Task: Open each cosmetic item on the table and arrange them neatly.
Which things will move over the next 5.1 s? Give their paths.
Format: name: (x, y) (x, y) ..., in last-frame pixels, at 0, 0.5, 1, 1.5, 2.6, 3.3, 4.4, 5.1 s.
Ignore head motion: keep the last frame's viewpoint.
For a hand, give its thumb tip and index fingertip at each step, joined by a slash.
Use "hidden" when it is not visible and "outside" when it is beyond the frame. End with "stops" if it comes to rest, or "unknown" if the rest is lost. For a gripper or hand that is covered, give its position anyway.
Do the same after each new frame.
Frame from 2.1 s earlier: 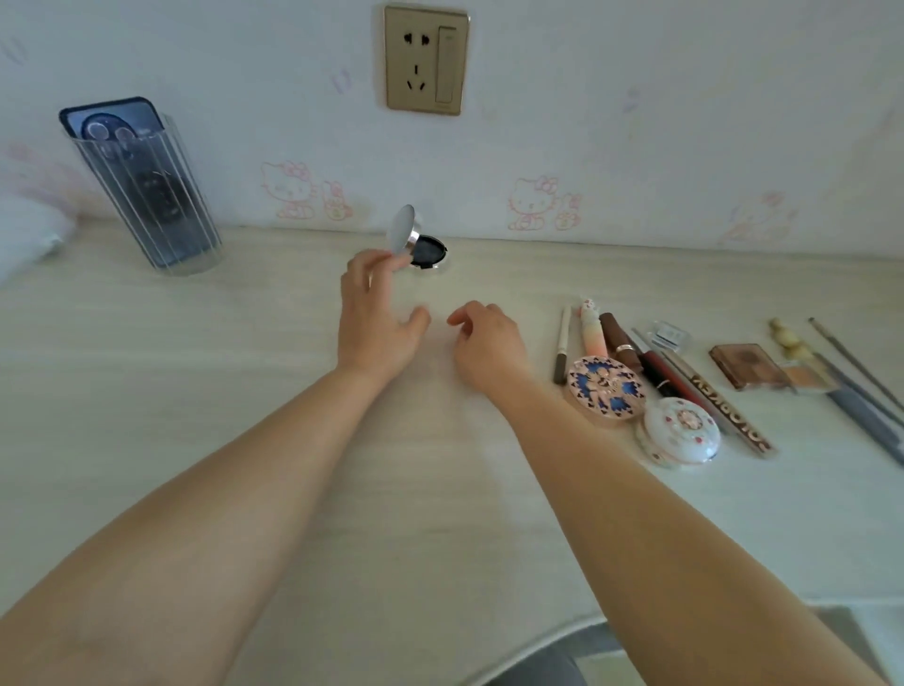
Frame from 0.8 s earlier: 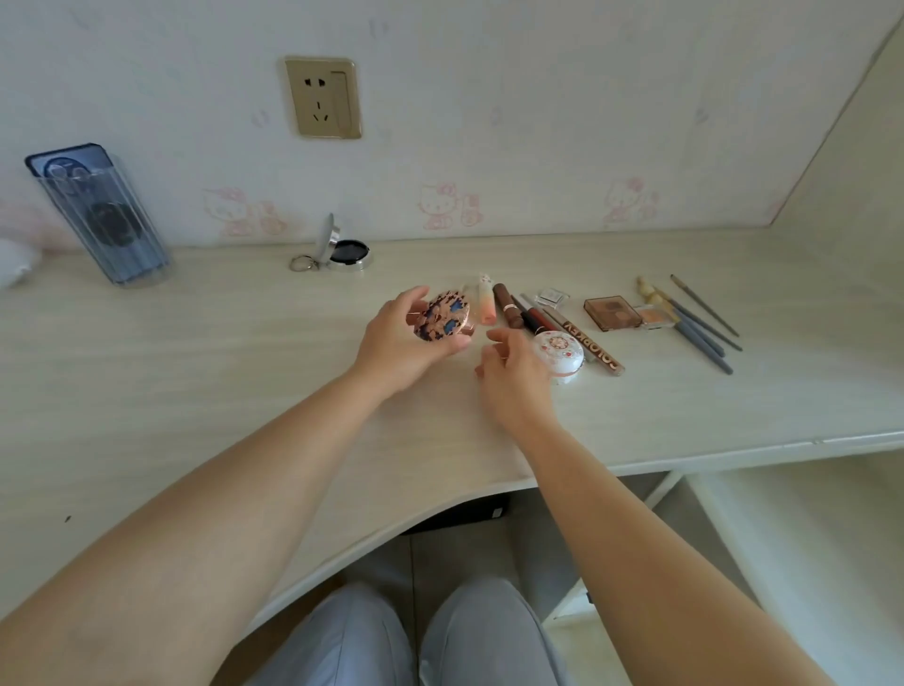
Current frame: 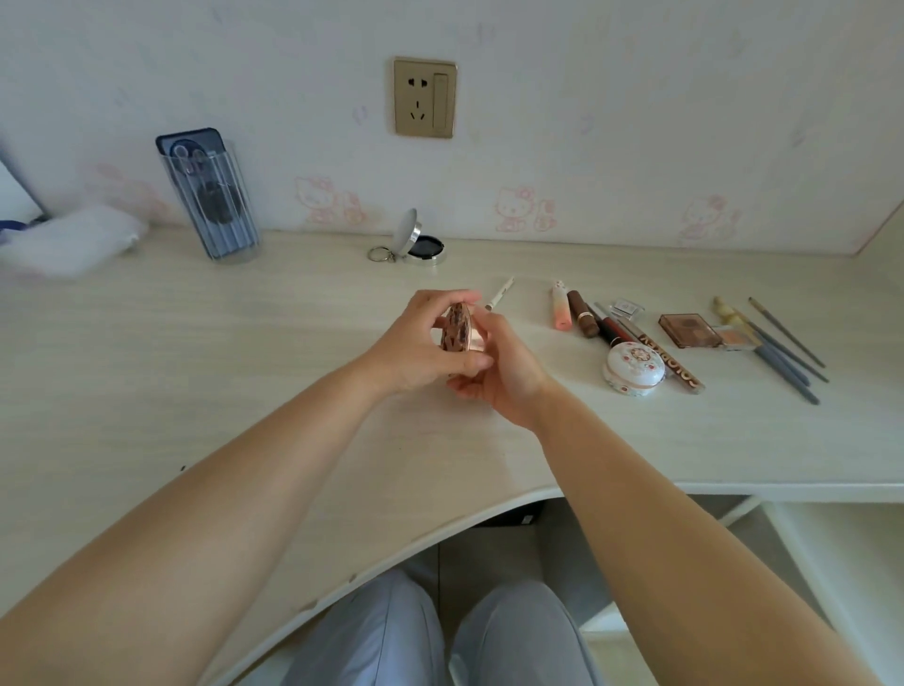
rose-gold compact with blue pattern: (459, 330) (462, 330) (466, 333) (443, 319) (432, 290) (477, 267) (478, 250) (468, 241)
left hand: (489, 359)/(482, 293) (481, 364)/(477, 295) (469, 344)/(465, 289) (437, 326)/(428, 272) (431, 288)/(414, 258) (465, 267)/(459, 251) (452, 265)/(451, 245) (617, 391)/(603, 322)
right hand: (466, 310)/(434, 329) (475, 315)/(435, 328) (483, 315)/(450, 324) (466, 314)/(437, 323) (427, 297)/(459, 287) (472, 274)/(496, 274) (488, 254)/(510, 246) (673, 350)/(650, 338)

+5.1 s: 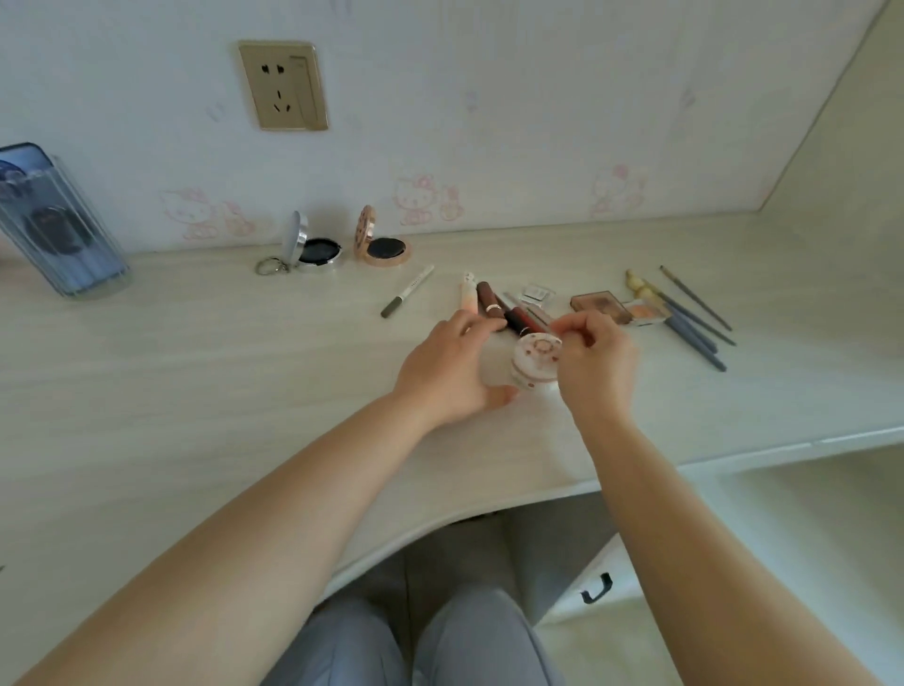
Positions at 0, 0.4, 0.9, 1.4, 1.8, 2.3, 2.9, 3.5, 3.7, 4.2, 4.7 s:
white round floral compact: (537, 361) (549, 355) (494, 336) (449, 320) (420, 297) (420, 243) (434, 222) (448, 230) stops
left hand: (524, 389)/(506, 316) (563, 376)/(548, 322) (527, 362)/(507, 313) (465, 324)/(443, 297) (432, 285)/(409, 269) (437, 243)/(409, 222) (440, 226)/(427, 200) (454, 233)/(440, 221) (456, 233)/(444, 218) (454, 231)/(436, 201) (467, 289)/(477, 273)
right hand: (577, 338)/(551, 328) (594, 370)/(573, 348) (516, 313)/(471, 344) (469, 290)/(431, 332) (450, 277)/(394, 312) (424, 266)/(438, 236) (427, 242)/(449, 222) (441, 249)/(451, 250) (440, 250)/(455, 245) (465, 248)/(486, 225) (544, 277)/(526, 273)

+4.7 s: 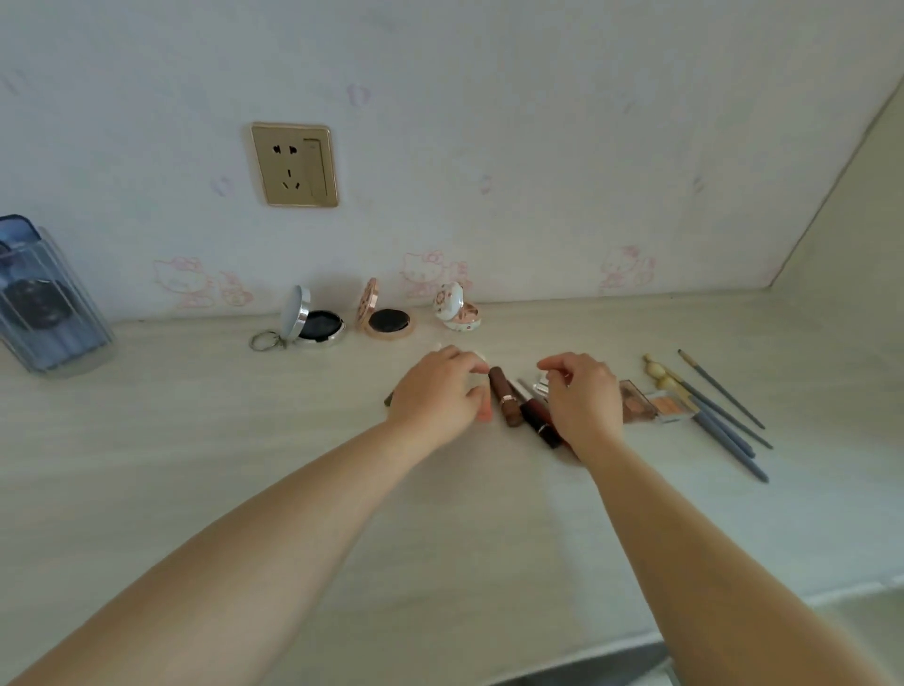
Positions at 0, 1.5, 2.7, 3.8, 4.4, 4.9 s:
small clear case of pink eyeshadow: (542, 383) (573, 366) (342, 458) (336, 425) (334, 423) (311, 418)
left hand: (479, 380)/(489, 360) (581, 335)/(558, 339) (326, 463)/(340, 448) (308, 405)/(307, 437) (301, 437)/(289, 376) (283, 421)/(266, 371)
right hand: (561, 367)/(541, 360) (596, 361)/(578, 362) (330, 436)/(339, 430) (343, 408)/(316, 436) (352, 403)/(321, 421) (320, 421)/(338, 386)

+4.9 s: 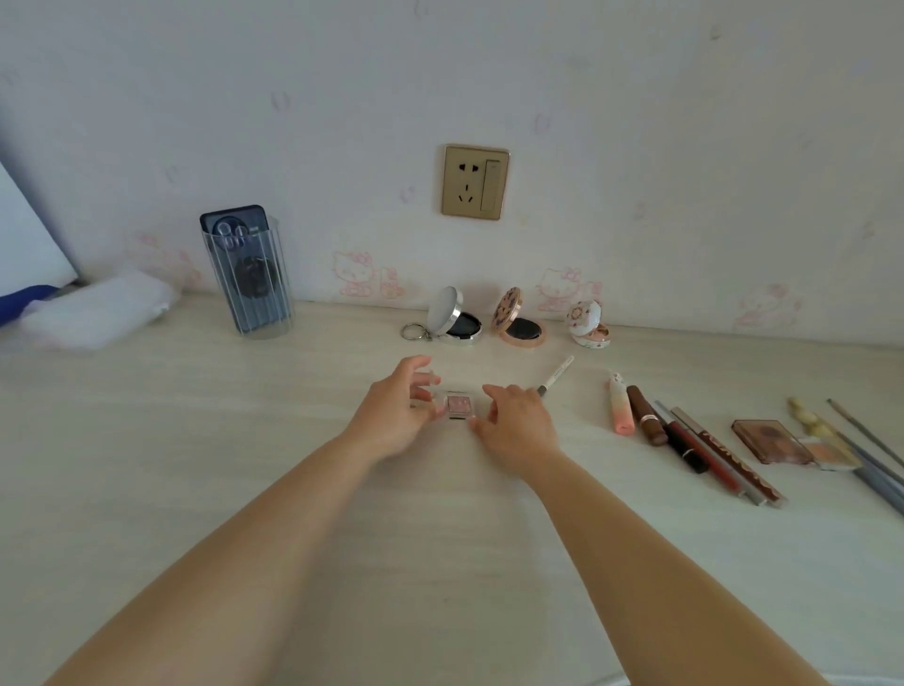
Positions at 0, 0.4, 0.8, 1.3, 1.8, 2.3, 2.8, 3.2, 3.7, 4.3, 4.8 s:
small clear case of pink eyeshadow: (459, 406) (463, 383) (465, 368) (456, 362) (448, 360) stops
brown eyeshadow palette: (771, 441) (771, 441) (771, 441) (771, 441) (771, 441) (771, 441) (791, 443) (790, 422) (624, 437) (536, 428) (518, 417)
left hand: (443, 403)/(429, 358) (449, 381)/(442, 347) (448, 365)/(440, 333) (443, 367)/(424, 327) (547, 407)/(554, 396) (754, 445)/(770, 442) (803, 465)/(768, 436) (810, 453)/(791, 400) (626, 478)/(649, 409) (523, 452)/(511, 380) (509, 410)/(507, 352)
right hand: (471, 410)/(484, 381) (469, 384)/(480, 364) (465, 370)/(474, 348) (457, 368)/(473, 340) (580, 413)/(587, 374) (819, 493)/(806, 463) (841, 493)/(814, 462) (851, 459)/(820, 448) (636, 408)/(589, 422) (549, 419)/(538, 438) (526, 425)/(512, 404)

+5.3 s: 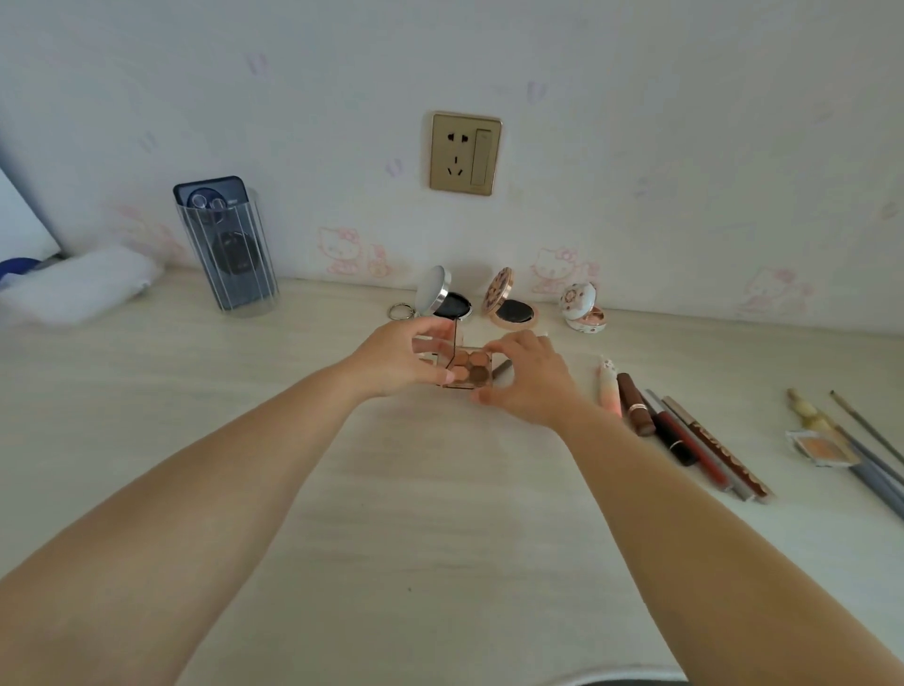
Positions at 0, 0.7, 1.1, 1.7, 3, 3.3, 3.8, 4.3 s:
brown eyeshadow palette: (468, 368) (512, 379) (512, 367) (514, 352) stops
clear case of orange eyeshadow: (821, 447) (821, 447) (821, 447) (821, 447) (821, 447) (825, 450) (812, 435) (638, 398)
left hand: (453, 380)/(462, 330) (497, 388)/(497, 334) (501, 372)/(504, 321) (504, 349)/(496, 333) (724, 432)/(738, 429) (825, 457)/(810, 428) (831, 451)/(810, 405) (651, 418)/(638, 371)
right hand: (472, 388)/(483, 339) (511, 395)/(529, 356) (510, 378)/(525, 355) (525, 357)/(531, 352) (838, 469)/(821, 444) (873, 489)/(864, 466) (858, 457)/(832, 437) (649, 387)/(628, 406)

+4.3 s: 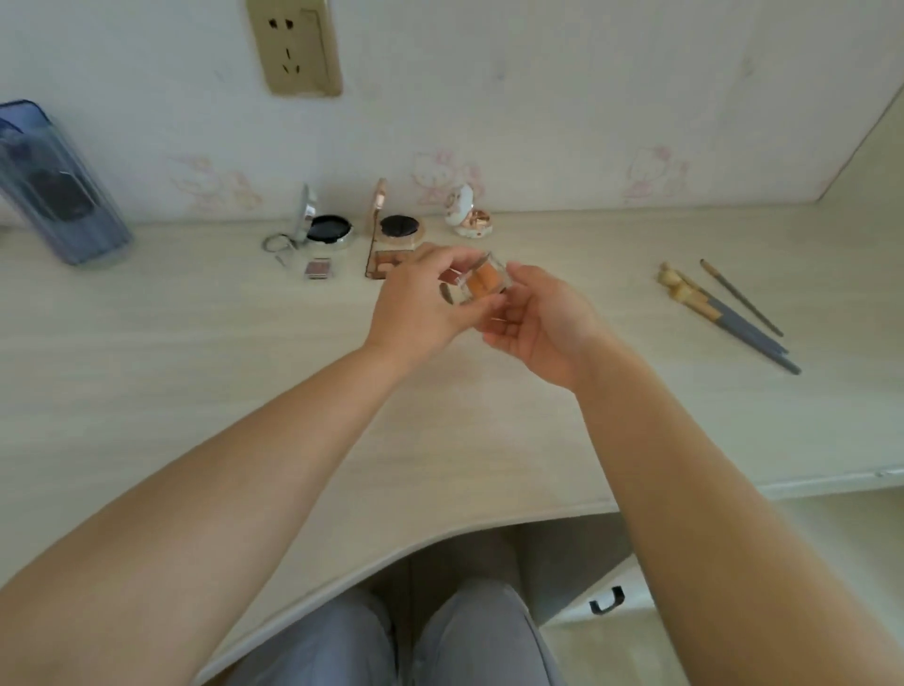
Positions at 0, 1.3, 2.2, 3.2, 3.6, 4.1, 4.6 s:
clear case of orange eyeshadow: (483, 279) (374, 325) (365, 310) (433, 291) (481, 282) (481, 257) (480, 255)
pink and cream lip tube: (484, 286) (484, 286) (484, 286) (531, 256) (549, 244) hidden hidden
brown tube with metallic band: (508, 290) (508, 290) (508, 290) hidden hidden (591, 282) (601, 291)
black lipstick tube: (540, 319) (540, 319) (540, 319) (558, 339) (565, 346) hidden hidden
long bronze Colorkey box: (588, 326) (588, 326) (588, 326) (599, 316) (650, 302) (676, 293) (676, 293)
slim gray makeup pencil: (572, 325) (572, 325) (572, 325) (605, 311) (616, 306) (685, 325) (685, 325)
left hand: (500, 297)/(486, 254) (394, 349)/(381, 297) (366, 321)/(356, 279) (437, 296)/(424, 257) (483, 288)/(467, 252) (486, 264)/(474, 231) (488, 257)/(467, 223)
right hand: (497, 268)/(476, 289) (390, 324)/(373, 326) (374, 321)/(387, 286) (432, 298)/(457, 278) (483, 289)/(508, 266) (490, 259)/(498, 248) (491, 259)/(504, 250)

